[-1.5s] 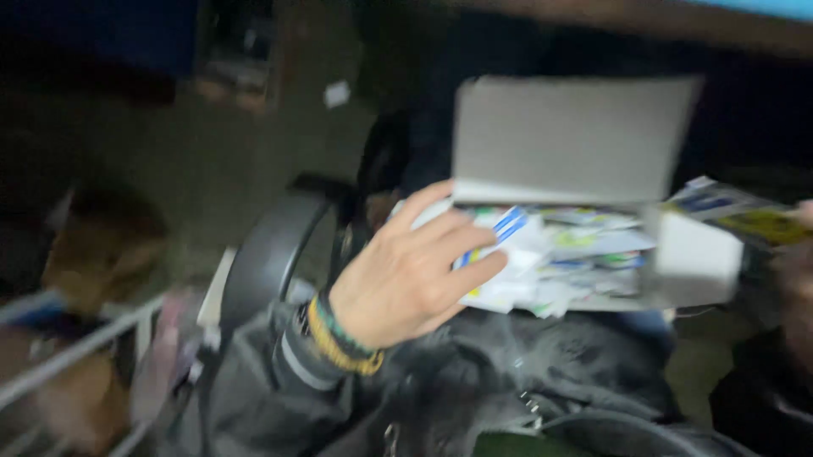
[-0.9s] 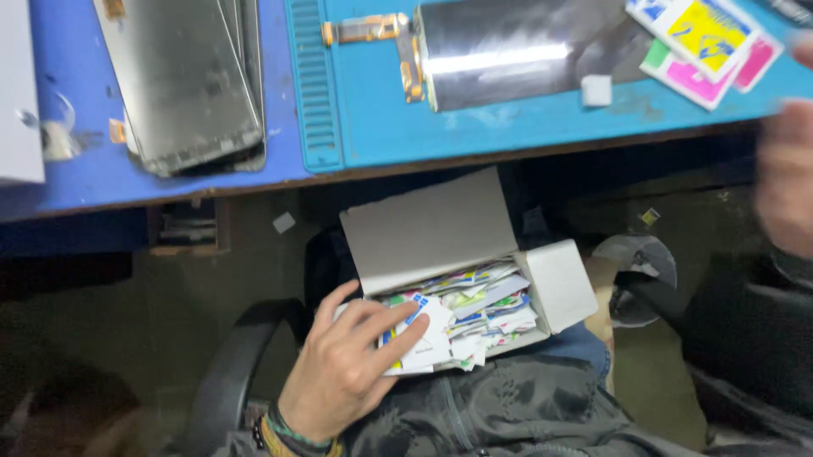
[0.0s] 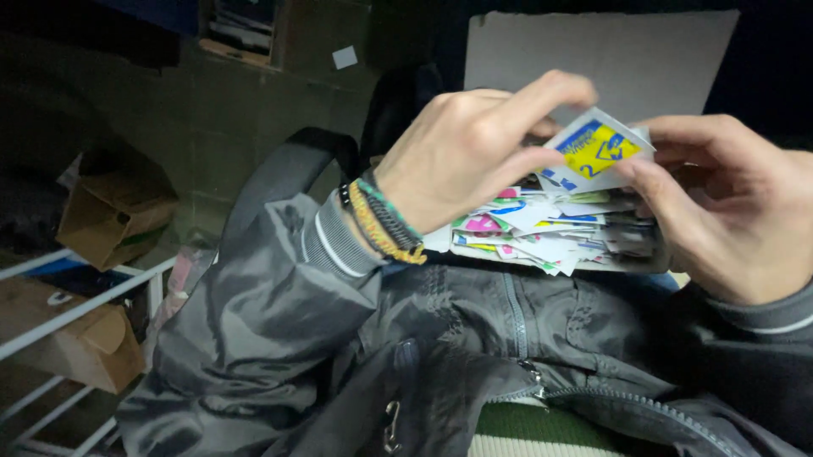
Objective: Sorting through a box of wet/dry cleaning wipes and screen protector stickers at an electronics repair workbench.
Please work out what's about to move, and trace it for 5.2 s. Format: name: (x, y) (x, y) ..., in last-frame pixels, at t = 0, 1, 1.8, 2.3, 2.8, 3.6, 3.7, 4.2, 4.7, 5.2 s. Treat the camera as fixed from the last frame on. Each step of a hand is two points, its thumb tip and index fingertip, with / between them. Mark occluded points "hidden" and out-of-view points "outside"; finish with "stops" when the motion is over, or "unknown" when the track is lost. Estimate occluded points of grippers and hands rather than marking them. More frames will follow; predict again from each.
white cardboard box of wipes: (584, 178) (584, 152) (575, 154) (572, 147) (570, 142) (564, 140) (562, 140) (560, 146) stops
yellow and blue wipe packet: (594, 152) (607, 187) (574, 196) (596, 174) hidden hidden hidden hidden hidden hidden
left hand: (553, 162)/(578, 102) (523, 218)/(505, 191) (514, 235)/(504, 196) (511, 234)/(507, 189) stops
right hand: (622, 167)/(637, 134) (650, 211)/(616, 173) (620, 236)/(583, 189) (635, 207)/(606, 158) (532, 214)/(518, 159) (523, 211)/(515, 127) (526, 204)/(514, 127) (534, 172)/(538, 157) (531, 180)/(516, 159) (535, 160)/(529, 153)

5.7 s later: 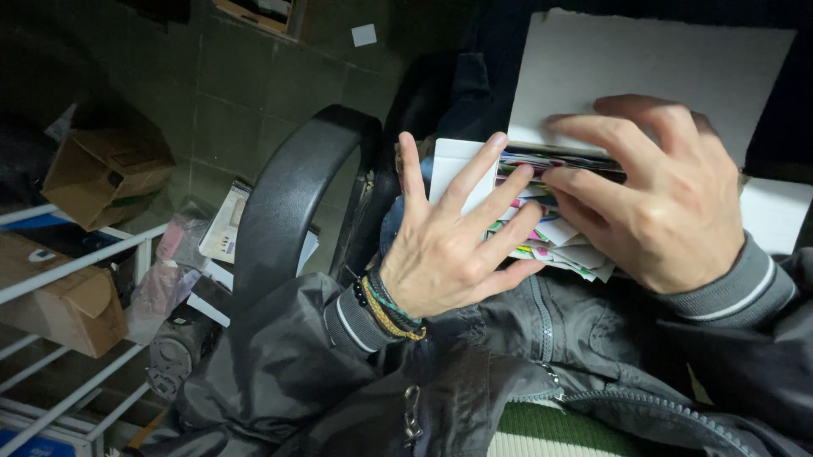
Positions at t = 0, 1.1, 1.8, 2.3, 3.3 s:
white cardboard box of wipes: (610, 171) (634, 205) stops
left hand: (541, 257)/(535, 207) outside outside outside outside
right hand: (563, 184)/(561, 169) outside outside outside outside

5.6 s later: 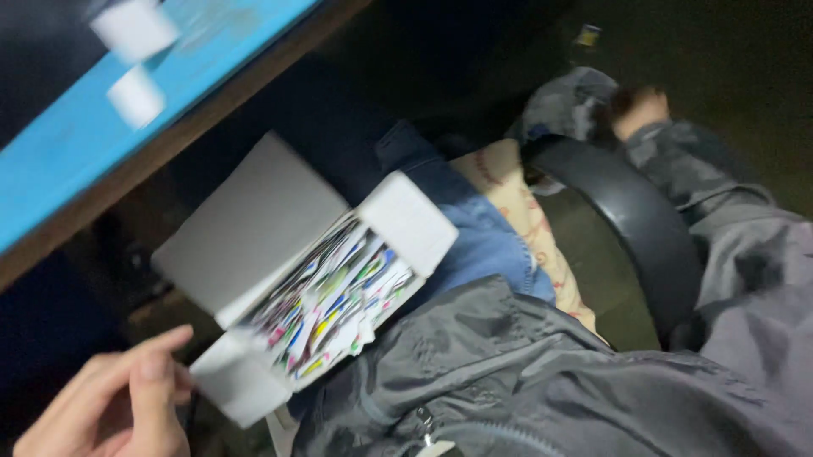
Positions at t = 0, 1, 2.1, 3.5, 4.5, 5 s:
white cardboard box of wipes: (305, 273) (289, 237) (285, 247) (278, 243) (298, 243) (298, 243)
green and pink wipe sachet: hidden hidden hidden hidden (217, 337) (234, 345)
left hand: (151, 343)/(169, 343) (222, 339)/(210, 341) (229, 349)/(194, 336) (239, 362)/(212, 345) (238, 368)/(242, 354) (216, 377)/(202, 363)
right hand: (646, 85)/(652, 91) (355, 279)/(294, 255) (260, 280)/(253, 272) (256, 276)/(254, 275) (265, 336)/(217, 323) (285, 319)/(246, 313)

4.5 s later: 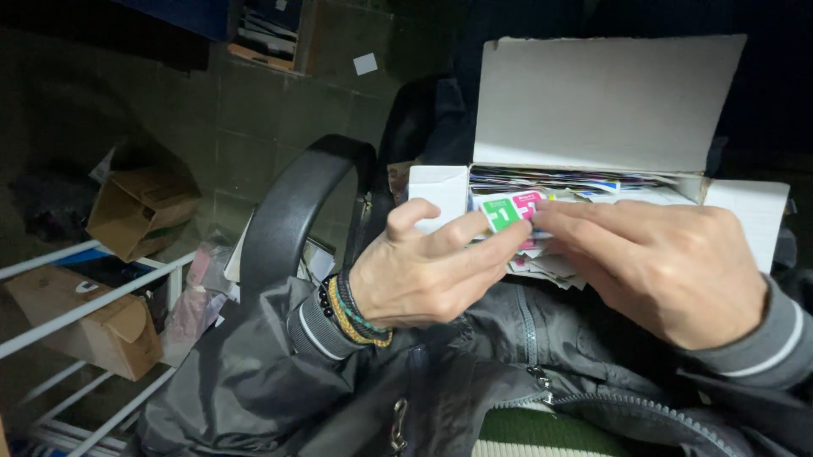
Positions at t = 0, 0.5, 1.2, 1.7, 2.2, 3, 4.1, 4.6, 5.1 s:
green and pink wipe sachet: (513, 212) (515, 232) (553, 183) outside outside (765, 160) outside outside (550, 206)
left hand: (499, 252)/(517, 246) (490, 245)/(502, 225) (517, 198)/(538, 187) outside outside outside outside outside (545, 204)/(538, 200)
right hand: (562, 256)/(542, 207) (559, 251)/(536, 214) (594, 210)/(582, 180) (783, 150)/(784, 136) outside (765, 184)/(788, 126) outside outside (717, 223)/(762, 170)

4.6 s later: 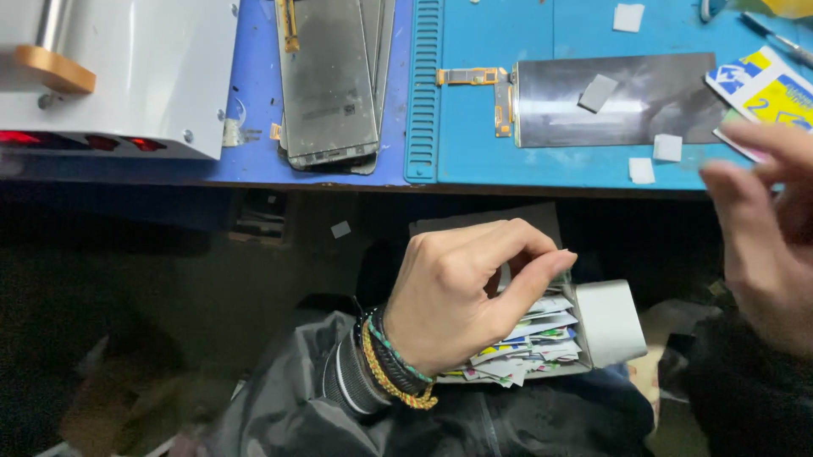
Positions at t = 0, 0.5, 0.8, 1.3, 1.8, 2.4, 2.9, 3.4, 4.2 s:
white cardboard box of wipes: (527, 305) (527, 305) (527, 305) (527, 305) (527, 305) (527, 305) (527, 305) (527, 305) (489, 308)
green and pink wipe sachet: (561, 273) (454, 311) (575, 300) (463, 324) hidden hidden hidden hidden hidden
left hand: (558, 261)/(547, 269) (452, 309)/(443, 309) (454, 303)/(451, 304) (461, 372)/(467, 361) (457, 375)/(460, 375) (472, 354)/(490, 335) (328, 299)/(331, 271) (336, 273)/(360, 248) (446, 350)/(477, 319)
right hand: (717, 181)/(719, 152) (580, 301)/(587, 262) (548, 316)/(542, 275) (482, 306)/(476, 296) (488, 344)/(476, 317) outside (728, 376)/(733, 379) (778, 286)/(774, 259) (534, 323)/(544, 248)

